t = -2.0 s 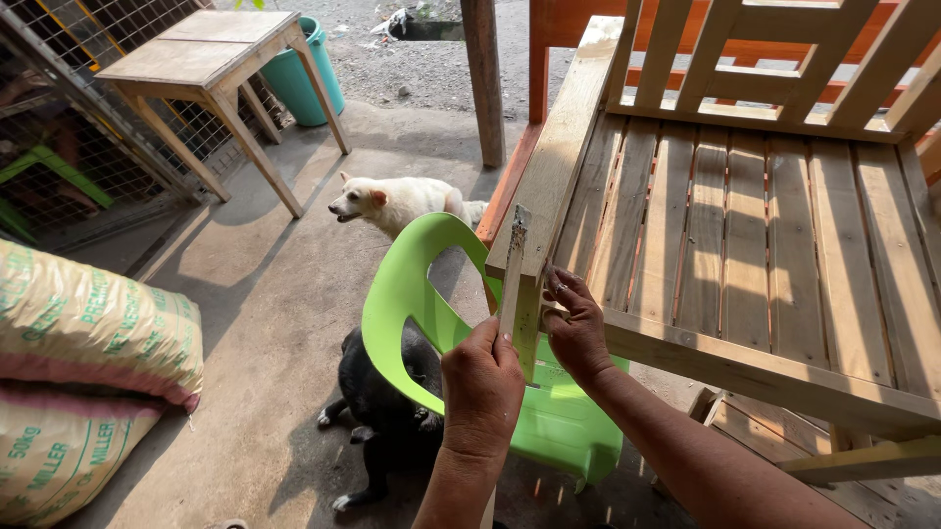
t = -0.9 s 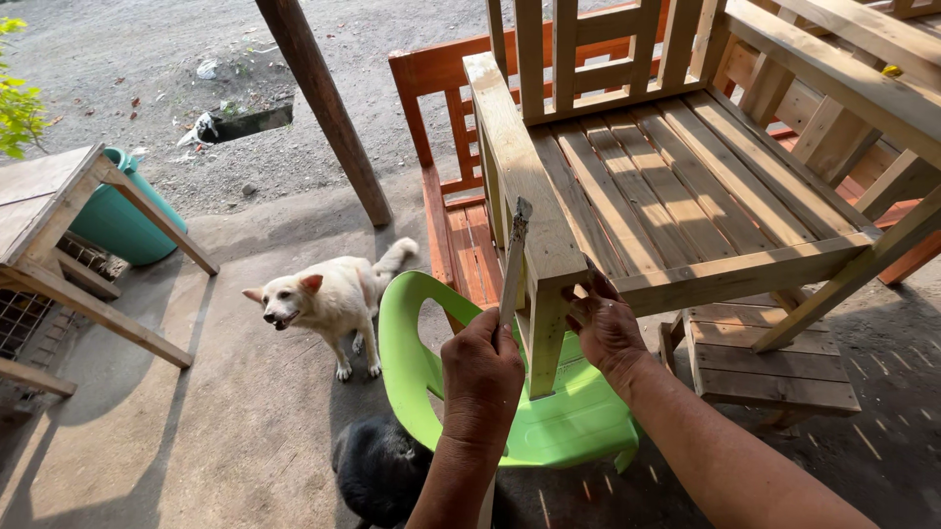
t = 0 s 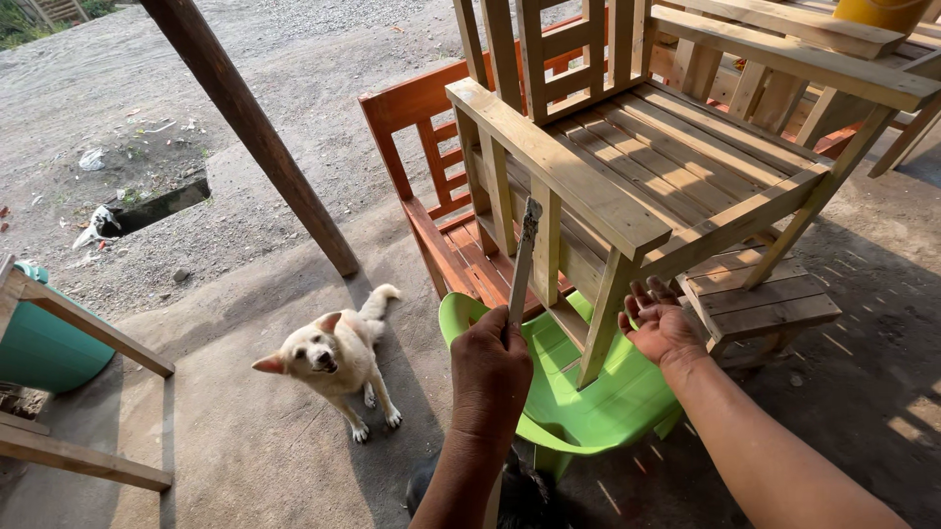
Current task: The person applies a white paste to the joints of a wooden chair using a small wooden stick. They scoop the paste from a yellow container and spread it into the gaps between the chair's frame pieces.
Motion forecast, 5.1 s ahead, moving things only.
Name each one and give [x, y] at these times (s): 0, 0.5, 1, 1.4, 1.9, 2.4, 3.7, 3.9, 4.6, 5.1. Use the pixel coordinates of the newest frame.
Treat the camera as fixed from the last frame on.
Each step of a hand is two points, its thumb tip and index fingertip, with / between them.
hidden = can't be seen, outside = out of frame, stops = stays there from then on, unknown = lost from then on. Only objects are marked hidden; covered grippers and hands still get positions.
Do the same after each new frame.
flat wooden stick with paste on its tip: [522, 272] [509, 285] [507, 279] [499, 289] [502, 291] [502, 291] [507, 307] [509, 311] [510, 297] [508, 318]
left hand: [515, 319]/[519, 329] [503, 326]/[508, 335] [502, 313]/[505, 323] [493, 319]/[495, 327] [490, 319]/[493, 326] [488, 317]/[492, 326] [492, 333]/[496, 340] [494, 338]/[496, 346] [495, 327]/[499, 333] [488, 346]/[492, 355]
right hand: [639, 312]/[649, 276] [573, 313]/[561, 281] [554, 316]/[554, 289] [543, 320]/[552, 296] [552, 316]/[557, 294] [555, 317]/[563, 304] [564, 318]/[560, 296] [561, 325]/[558, 305] [537, 316]/[539, 286] [533, 346]/[559, 306]

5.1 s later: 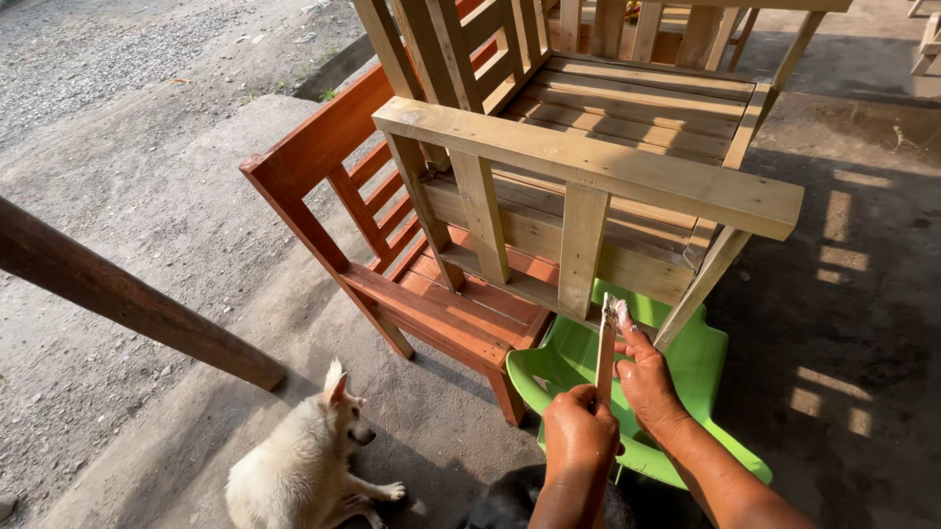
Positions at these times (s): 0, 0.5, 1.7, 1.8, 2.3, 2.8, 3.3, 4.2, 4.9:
flat wooden stick with paste on its tip: [606, 353] [633, 318] [660, 275] [661, 270] [667, 274] [672, 282] [666, 279] [669, 283] [670, 292]
left hand: [605, 397]/[612, 405] [627, 352]/[635, 366] [631, 296]/[633, 304] [636, 286]/[637, 297] [642, 288]/[642, 296] [642, 295]/[641, 303] [640, 284]/[639, 293] [638, 292]/[639, 300] [636, 301]/[636, 308]
right hand: [617, 367]/[618, 311] [642, 338]/[642, 291] [696, 343]/[727, 300] [696, 332]/[729, 290] [681, 323]/[735, 300] [682, 330]/[722, 315] [691, 346]/[745, 306] [710, 339]/[731, 338] [679, 366]/[730, 339]

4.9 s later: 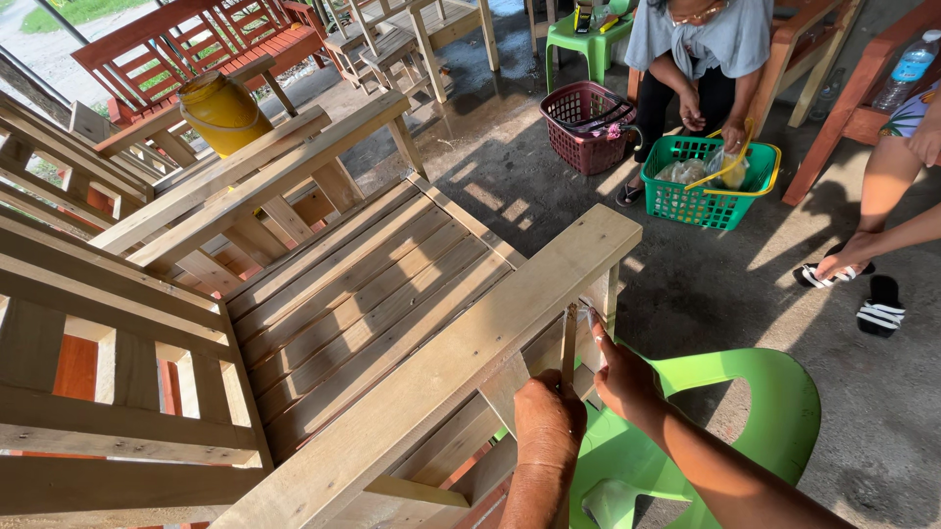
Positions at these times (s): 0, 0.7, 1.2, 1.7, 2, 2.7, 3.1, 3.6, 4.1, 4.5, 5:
flat wooden stick with paste on its tip: [569, 348] [568, 344] [563, 349] [569, 354] [570, 358] [552, 359] [549, 364] [551, 360] [564, 357] [561, 356] [567, 353]
left hand: [566, 383]/[568, 387] [564, 374]/[567, 381] [560, 384]/[562, 387] [564, 396]/[572, 394] [565, 404]/[572, 403] [551, 394]/[552, 397] [546, 395]/[548, 400] [547, 393]/[550, 398] [559, 395]/[563, 402] [555, 393]/[560, 399] [561, 399]/[568, 398]
right hand: [599, 372]/[593, 321] [595, 344]/[583, 310] [605, 343]/[580, 301] [600, 349]/[571, 302] [607, 353]/[583, 311] [594, 350]/[598, 334] [579, 338]/[578, 326] [596, 365]/[600, 332] [580, 362]/[590, 344] [595, 329]/[586, 348] [576, 344]/[580, 330]

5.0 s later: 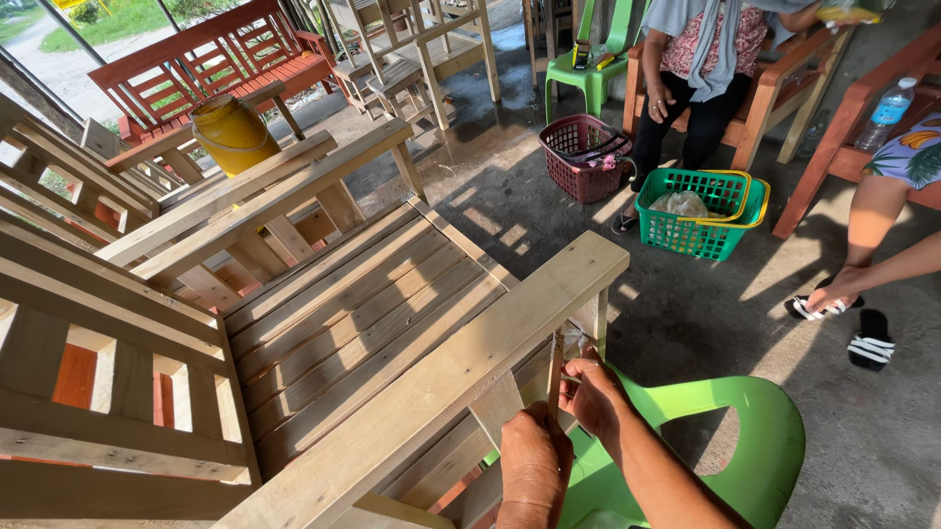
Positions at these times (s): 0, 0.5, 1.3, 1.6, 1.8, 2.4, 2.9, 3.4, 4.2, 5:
right hand: [565, 368]/[569, 354] [572, 382]/[587, 344] [582, 391]/[587, 349] [588, 388]/[571, 351] [587, 384]/[573, 346] [589, 382]/[570, 339] [604, 395]/[595, 342] [601, 405]/[593, 353] [581, 385]/[584, 367] [588, 426]/[585, 374]

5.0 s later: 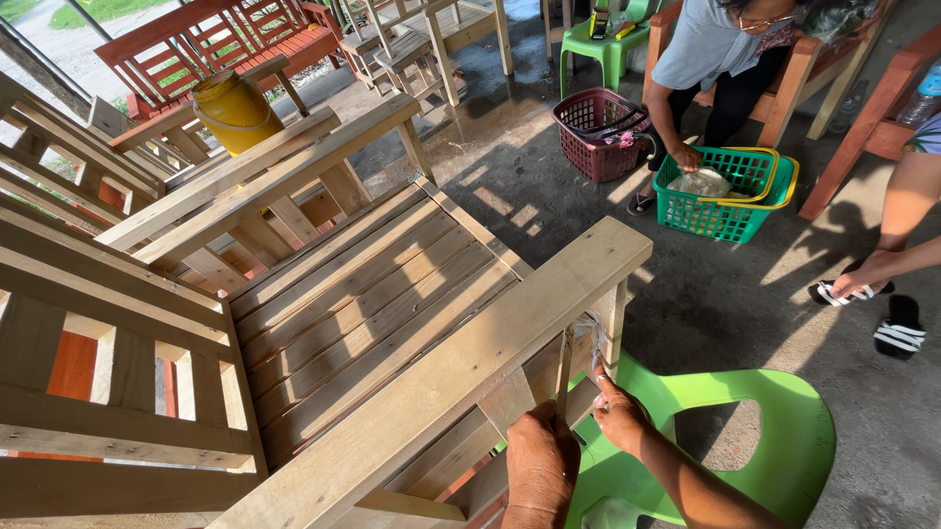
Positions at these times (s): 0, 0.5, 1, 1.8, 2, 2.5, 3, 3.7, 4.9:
flat wooden stick with paste on its tip: [563, 372] [565, 371] [567, 377] [574, 387] [571, 386] [566, 378] [567, 374] stops
left hand: [558, 415]/[561, 411] [569, 421]/[550, 401] [567, 435]/[552, 411] [570, 440]/[556, 406] [564, 441]/[553, 405] [557, 441]/[550, 404] [562, 432]/[558, 401] stops
right hand: [599, 413]/[597, 360] [614, 377]/[604, 352] [630, 382]/[604, 347] [615, 367]/[581, 338] [619, 368]/[588, 335] [612, 380]/[604, 329] [606, 386]/[605, 340] [600, 358]/[598, 347] [607, 375]/[595, 335]

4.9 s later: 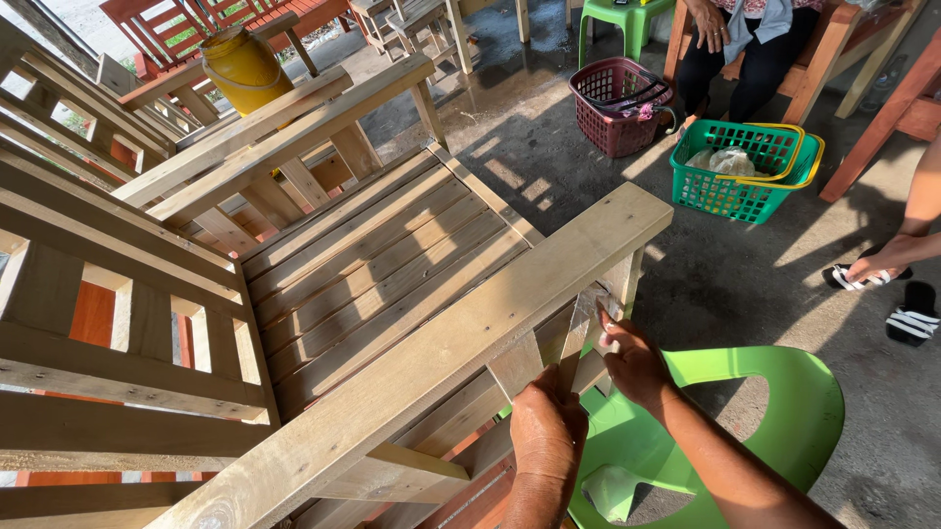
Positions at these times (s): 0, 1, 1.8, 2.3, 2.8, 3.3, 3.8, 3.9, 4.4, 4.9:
left hand: [566, 396]/[565, 373] [567, 393]/[563, 370] [574, 394]/[571, 373] [571, 402]/[566, 372] [569, 410]/[561, 373] stops
right hand: [612, 350]/[602, 309] [609, 357]/[614, 303] [602, 366]/[611, 317] [620, 346]/[611, 324] [622, 348]/[594, 314] [633, 344]/[615, 308] [611, 365]/[618, 312] [606, 364]/[621, 326] [609, 359]/[618, 305] [602, 362]/[612, 313]

